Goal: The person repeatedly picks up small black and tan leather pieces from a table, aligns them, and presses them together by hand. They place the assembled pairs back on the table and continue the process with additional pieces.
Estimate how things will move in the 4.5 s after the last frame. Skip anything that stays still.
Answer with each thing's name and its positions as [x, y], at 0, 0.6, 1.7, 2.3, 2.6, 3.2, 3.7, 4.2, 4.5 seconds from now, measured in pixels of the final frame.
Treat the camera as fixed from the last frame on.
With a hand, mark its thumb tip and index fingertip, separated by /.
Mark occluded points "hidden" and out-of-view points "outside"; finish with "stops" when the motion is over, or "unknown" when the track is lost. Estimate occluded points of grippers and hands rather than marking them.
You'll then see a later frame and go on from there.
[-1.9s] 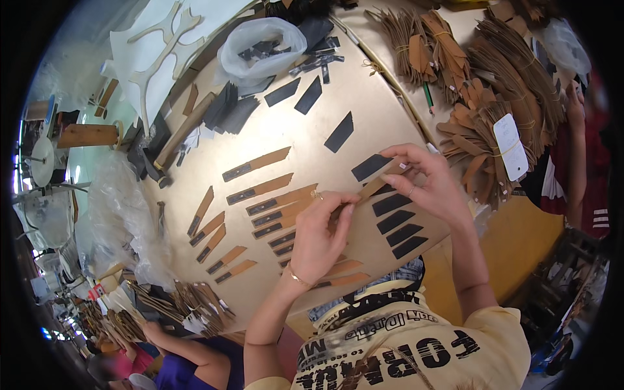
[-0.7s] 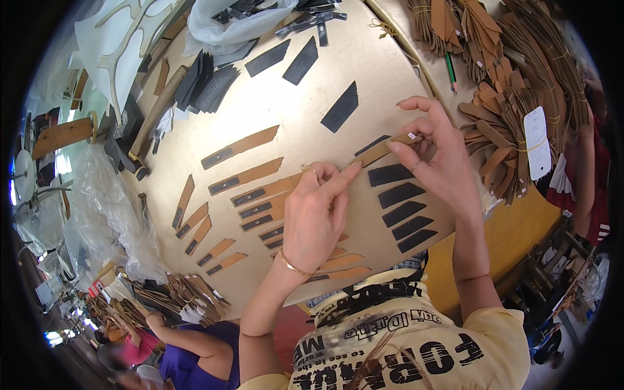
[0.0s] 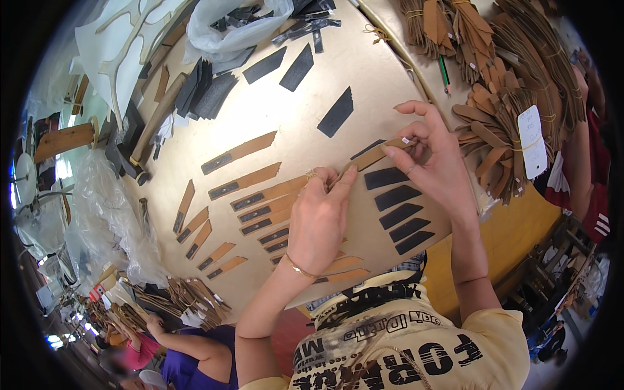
tan leather strip: [371, 157] [370, 157] [372, 155] [371, 148] [373, 148] [378, 144] [370, 147] stops
left hand: [339, 192]/[356, 167] [339, 192]/[353, 168] [344, 183]/[343, 166] [354, 180]/[361, 160] [354, 180]/[354, 161] [192, 126]/[184, 119] [186, 122]/[182, 117] [193, 121]/[188, 118] [284, 180]/[289, 172]
right hand: [391, 152]/[398, 112] [386, 151]/[401, 111] [370, 193]/[358, 168] [378, 156]/[383, 157] [385, 151]/[390, 154] [388, 146]/[392, 150] [382, 149]/[387, 151] [376, 161]/[382, 157] [375, 157]/[382, 154]

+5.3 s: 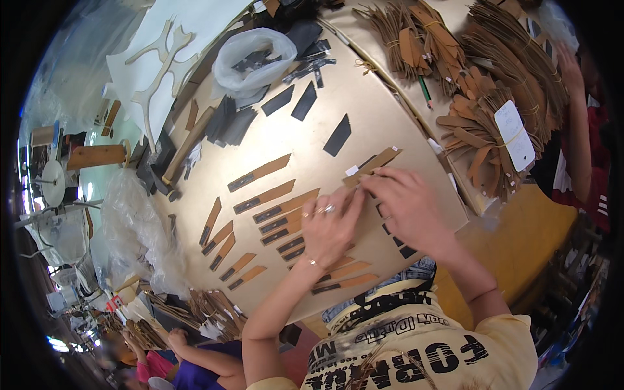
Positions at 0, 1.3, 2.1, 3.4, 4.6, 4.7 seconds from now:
tan leather strip: [371, 167] [360, 176] [361, 176] [373, 156] [365, 164] [312, 203]
left hand: [349, 203]/[357, 192] [404, 198]/[385, 168] [409, 196]/[387, 168] [379, 154]/[371, 144] [362, 172]/[350, 167] [311, 219]/[298, 213]
right hand: [383, 203]/[370, 184] [391, 158]/[396, 156] [396, 152]/[399, 148] [424, 149]/[403, 131] [457, 144]/[450, 126] [453, 145]/[447, 127]

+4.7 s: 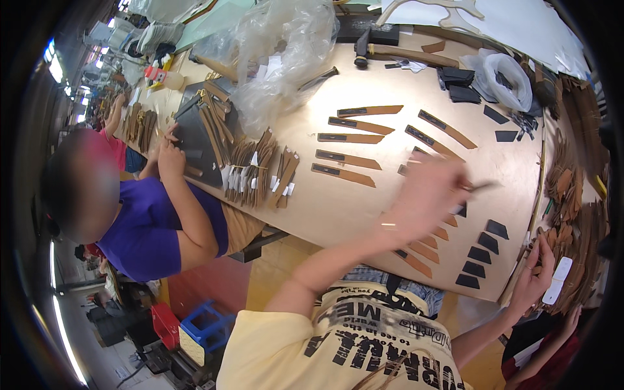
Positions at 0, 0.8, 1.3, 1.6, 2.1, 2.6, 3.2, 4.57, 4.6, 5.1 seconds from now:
tan leather strip: [470, 187] [286, 178] [282, 177] [282, 177] [282, 177] hidden hidden hidden hidden hidden
tan leather strip: [371, 110] [371, 110] [371, 110] [371, 110] [372, 112] [485, 203] [493, 237] [511, 226] stops
black angled leather piece: [461, 209] [454, 199] [448, 199] [476, 207] [500, 207] stops
left hand: [461, 194]/[458, 182] [290, 169]/[285, 161] [372, 191]/[376, 168] [426, 227]/[432, 190] [377, 115]/[378, 108] [470, 198]/[475, 200] [467, 234]/[468, 226] [482, 215]/[482, 209] [483, 214]/[484, 207] [483, 215]/[488, 207]
right hand: [538, 248]/[542, 236] [472, 218]/[477, 207] [451, 209]/[461, 204] [484, 218]/[487, 215] [518, 222]/[524, 215] [503, 243]/[518, 216] [500, 245]/[504, 238] [521, 243]/[523, 227] stops

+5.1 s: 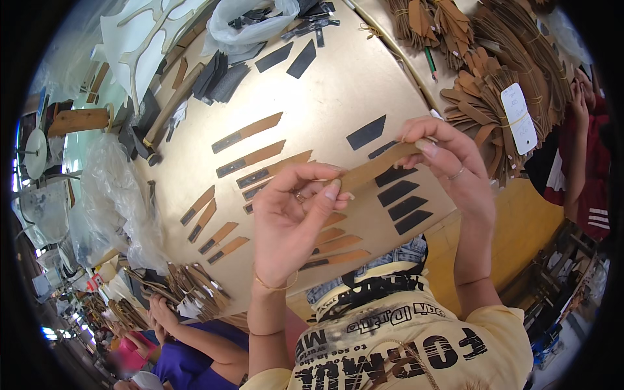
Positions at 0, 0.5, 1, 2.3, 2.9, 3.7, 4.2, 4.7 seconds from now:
left hand: [333, 188]/[334, 171] [363, 180]/[358, 176] [362, 173]/[354, 175] [359, 179]/[361, 165] [354, 191]/[363, 168] [365, 191]/[366, 166] [365, 191]/[366, 166] [400, 194]/[391, 159]
right hand: [420, 149]/[406, 136] [392, 175]/[395, 161] [390, 164]/[399, 144] [387, 160]/[400, 138] [387, 159]/[399, 137] [405, 145]/[416, 124] stops

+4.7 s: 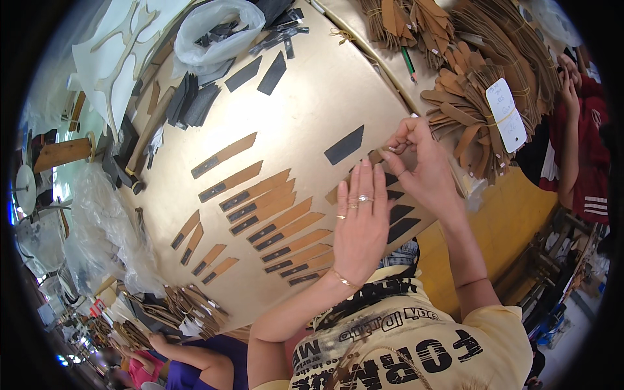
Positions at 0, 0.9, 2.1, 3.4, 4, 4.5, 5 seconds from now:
tan leather strip: [363, 169] [360, 167] [359, 169] [379, 153] [358, 170] [360, 169] [366, 158]
left hand: [385, 202]/[373, 168] [397, 206]/[376, 164] [400, 199]/[378, 162] [382, 180]/[366, 152] [341, 182]/[334, 179] [342, 180]/[335, 180] [357, 175]/[349, 172]
right hand: [386, 152]/[397, 132] [401, 147]/[398, 128] [395, 148]/[400, 140] [405, 165]/[385, 151] [366, 186]/[358, 164] [368, 185]/[359, 161] [373, 160]/[370, 148]

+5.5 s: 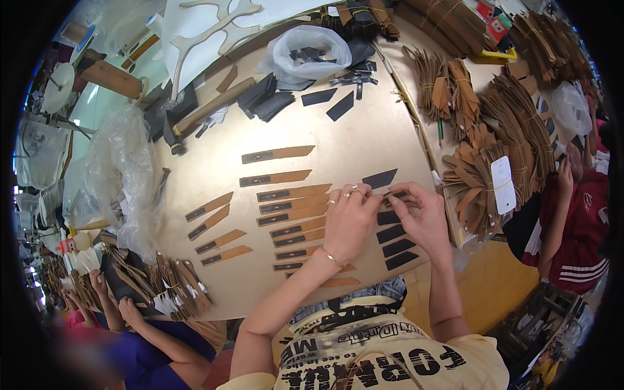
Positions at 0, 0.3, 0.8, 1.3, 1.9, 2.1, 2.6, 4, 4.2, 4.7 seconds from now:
tan leather strip: [388, 195] [388, 195] [401, 190] [398, 192] stops
small white paper slip: hidden hidden hidden hidden [224, 104] [220, 113] [377, 208] [372, 191] [380, 210] [377, 205]
small white paper slip: hidden hidden hidden hidden hidden hidden [376, 197] [307, 111] stops
left hand: [374, 208]/[377, 198] [370, 205]/[375, 195] [378, 206]/[382, 194] [340, 171]/[336, 163] [231, 114]/[218, 106] [232, 128]/[229, 123] [350, 205]/[358, 198] [357, 207]/[365, 193] [356, 215]/[371, 205] [351, 203]/[369, 197]
right hand: [394, 201]/[393, 191] [395, 198]/[393, 190] [401, 193]/[397, 185] [405, 187]/[402, 180] [403, 190]/[400, 182] [400, 190]/[398, 183] [396, 192]/[393, 185] stops

